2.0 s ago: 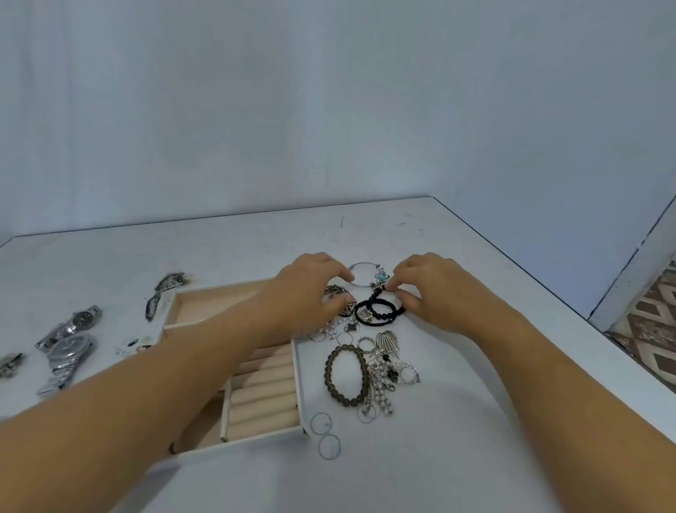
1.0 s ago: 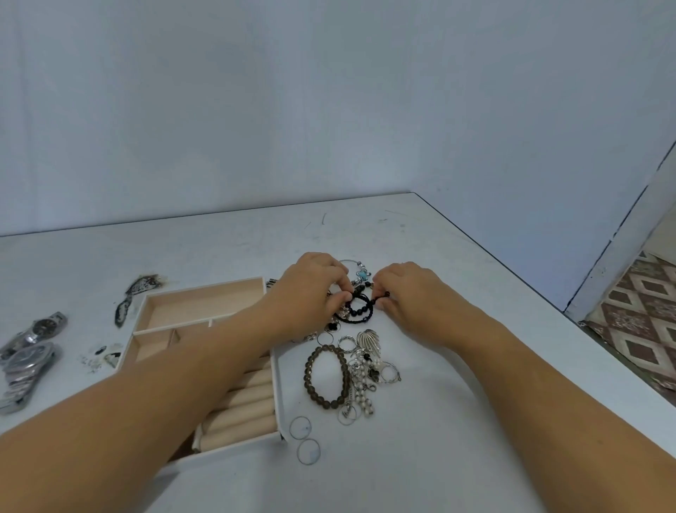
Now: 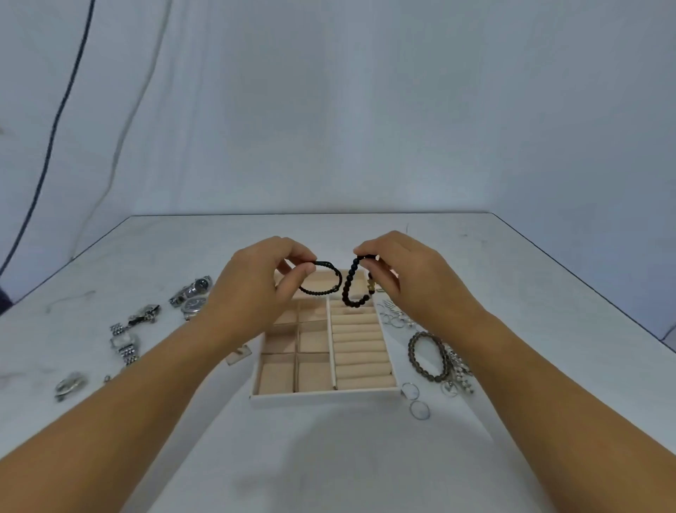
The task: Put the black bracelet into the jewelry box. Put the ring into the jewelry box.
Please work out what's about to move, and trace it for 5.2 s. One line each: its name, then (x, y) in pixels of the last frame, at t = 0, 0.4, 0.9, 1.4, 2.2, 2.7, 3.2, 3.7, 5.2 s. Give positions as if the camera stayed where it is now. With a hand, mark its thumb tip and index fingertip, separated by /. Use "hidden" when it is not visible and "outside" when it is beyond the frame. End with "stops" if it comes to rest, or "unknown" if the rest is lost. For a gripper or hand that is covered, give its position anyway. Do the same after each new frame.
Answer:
black cord bracelet: (320, 278) (274, 292) (275, 301) (292, 310) (288, 313) (281, 316) stops
black beaded bracelet: (359, 281) (310, 279) (327, 278) (321, 282) (312, 286) (281, 291) (273, 302) (271, 312) hidden
left hand: (311, 265)/(315, 261) (264, 282)/(268, 278) (265, 287)/(268, 285) (296, 304)/(295, 298) (293, 305)/(289, 307) (256, 309)/(265, 287) (228, 304)/(229, 282) (230, 310)/(240, 296) (366, 310)/(370, 291)
right hand: (367, 257)/(358, 248) (316, 255)/(309, 246) (335, 257)/(327, 248) (326, 261)/(319, 251) (317, 265)/(311, 255) (290, 268)/(283, 259) (278, 284)/(270, 280) (275, 302)/(266, 297) (460, 307)/(449, 299)

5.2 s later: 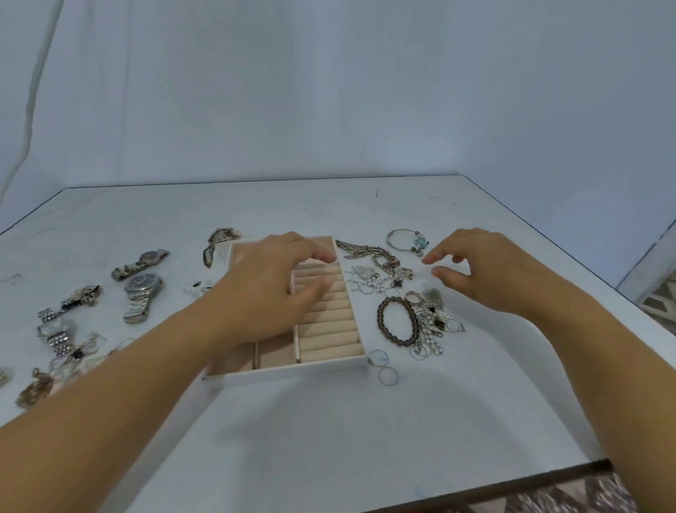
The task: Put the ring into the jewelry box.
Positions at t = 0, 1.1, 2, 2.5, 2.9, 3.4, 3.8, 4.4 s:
chunky patterned ring: (413, 298) (418, 298) (356, 258) (344, 263) (338, 261) (346, 268) (352, 269) (305, 265)
thin metal ring: hidden hidden (390, 292) (390, 292) (390, 292) (392, 292) (391, 292) (356, 267)
left hand: (332, 277)/(337, 257) (429, 298)/(425, 293) (359, 259)/(365, 240) (342, 267)/(346, 265) (337, 269)/(337, 265) (346, 275)/(348, 271) (349, 275)/(354, 273) (297, 265)/(305, 263)
right hand: (432, 270)/(421, 262) (443, 282)/(434, 280) (427, 283)/(419, 281) (387, 280)/(383, 274) (387, 283)/(384, 281) (384, 295)/(385, 285) (383, 296)/(395, 288) (357, 258)/(354, 260)

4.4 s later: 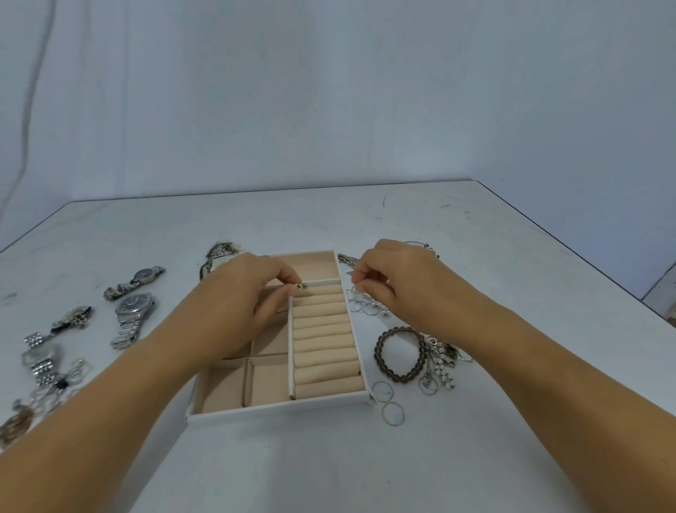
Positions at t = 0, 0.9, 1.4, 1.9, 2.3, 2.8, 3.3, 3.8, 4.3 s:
thin metal ring: (356, 288) (328, 287) (331, 286) (325, 288) (323, 292) stops
thin silver ring: (355, 306) (355, 306) (355, 306) (355, 306) (355, 306) (355, 306) (360, 304) (366, 303) (370, 302)
thin silver ring: (371, 309) (371, 309) (371, 309) (371, 309) (371, 309) (371, 309) (377, 306) (382, 304) (383, 299)
left hand: (292, 286)/(301, 284) (307, 289)/(308, 287) (304, 286)/(313, 275) (296, 309)/(301, 277) (296, 309)/(301, 278) (309, 295)/(313, 266) (366, 294)/(366, 284) (373, 298)/(364, 293) (379, 304)/(362, 295)
right hand: (358, 279)/(354, 280) (333, 278)/(331, 278) (337, 276)/(333, 276) (330, 280)/(328, 279) (321, 281)/(318, 281) (385, 267)/(381, 263) (370, 305)/(370, 298) (373, 308)/(387, 300) (379, 297)/(388, 289)

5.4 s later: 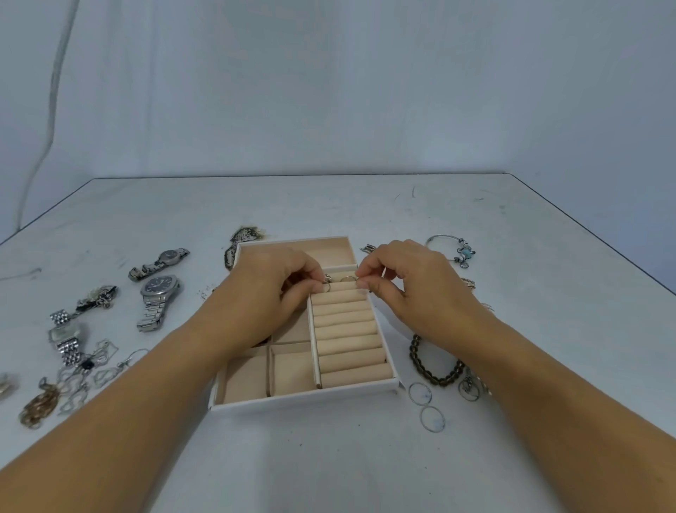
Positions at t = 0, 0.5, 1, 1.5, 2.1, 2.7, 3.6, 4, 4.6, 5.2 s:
thin silver ring: (324, 287) (329, 300) stops
thin silver ring: (360, 281) (363, 282) (365, 283) (352, 296) (352, 303) (360, 303) stops
thin silver ring: hidden hidden hidden hidden hidden hidden hidden (401, 296) (405, 279) (326, 308)
thin silver ring: hidden hidden hidden hidden hidden hidden (441, 287) (441, 286) (427, 274) (383, 291)
left hand: (320, 284)/(325, 281) (317, 282)/(320, 259) (323, 304)/(321, 278) (322, 312)/(319, 278) (322, 314)/(320, 278) (324, 314)/(320, 280) (416, 297)/(407, 273) (416, 309)/(399, 288) (416, 286)/(406, 273) (327, 299)/(335, 294)
right hand: (360, 278)/(356, 275) (366, 279)/(361, 275) (364, 280)/(360, 275) (351, 287)/(349, 283) (355, 302)/(338, 297) (368, 285)/(380, 279) (438, 278)/(439, 274) (436, 279)/(437, 274) (423, 278)/(426, 275) (387, 289)/(388, 284)

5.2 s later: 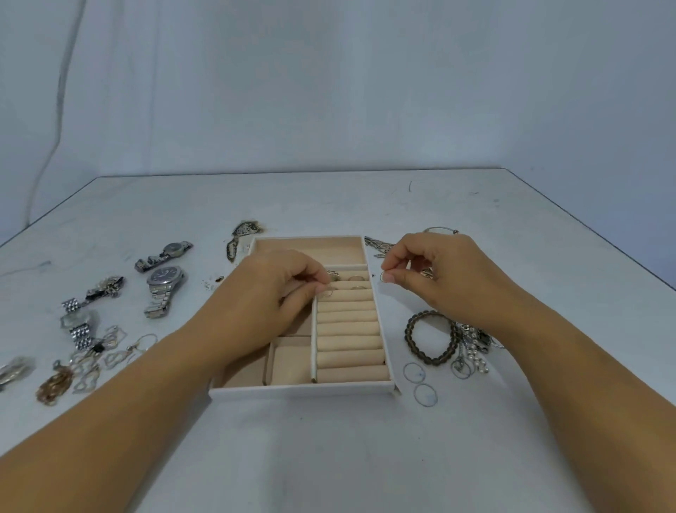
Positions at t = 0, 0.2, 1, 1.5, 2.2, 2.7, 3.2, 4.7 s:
thin silver ring: (378, 275) (377, 278) (376, 280) (348, 296) (349, 299) (354, 302) hidden hidden
large thin silver ring: (414, 372) (414, 372) (414, 372) (414, 372) (414, 372) (414, 372) (414, 372) (397, 337)
left hand: (325, 285)/(332, 280) (325, 288)/(331, 284) (323, 298)/(324, 268) (320, 339)/(316, 269) (319, 340)/(312, 263) (321, 338)/(311, 262) (437, 370)/(420, 345) (403, 338)/(402, 327)
right hand: (382, 275)/(383, 270) (380, 276)/(381, 271) (376, 277)/(375, 274) (347, 291)/(345, 288) (351, 296)/(343, 296) (368, 277)/(371, 262) (474, 389)/(470, 372) (418, 401)/(419, 377)

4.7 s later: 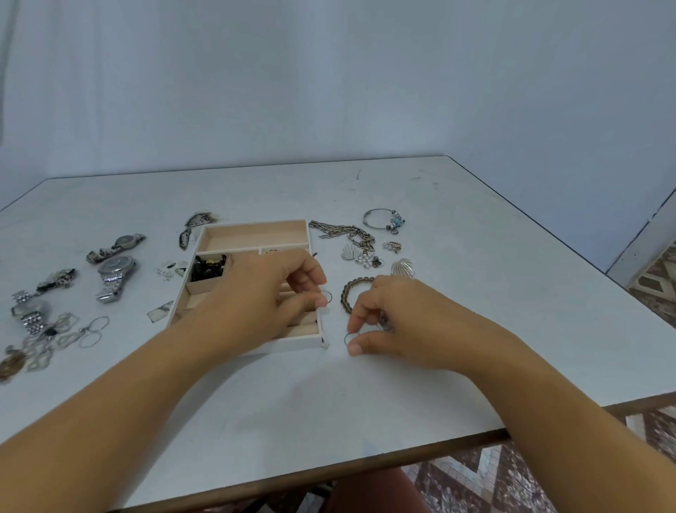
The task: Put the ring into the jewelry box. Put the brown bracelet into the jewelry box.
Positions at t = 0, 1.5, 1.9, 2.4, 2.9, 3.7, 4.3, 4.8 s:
brown beaded bracelet: (359, 294) (359, 294) (359, 294) (359, 294) (359, 294) (359, 294) (364, 293) (372, 272)
large thin silver ring: (324, 297) (266, 277) (268, 280) (265, 282) (265, 282) hidden hidden hidden
large thin silver ring: (352, 340) (301, 266) (299, 272) (293, 276) (293, 281) hidden hidden hidden
left hand: (329, 297)/(326, 287) (269, 272)/(269, 268) (273, 277)/(275, 276) (261, 286)/(262, 255) (261, 294)/(266, 258) (342, 285)/(348, 258) (375, 309)/(367, 309) (363, 264)/(369, 261)
right hand: (342, 348)/(346, 330) (296, 257)/(293, 256) (292, 264)/(289, 262) (289, 267)/(288, 266) (285, 272)/(280, 273) (409, 266)/(401, 258) (419, 297)/(411, 265) (416, 301)/(411, 269)

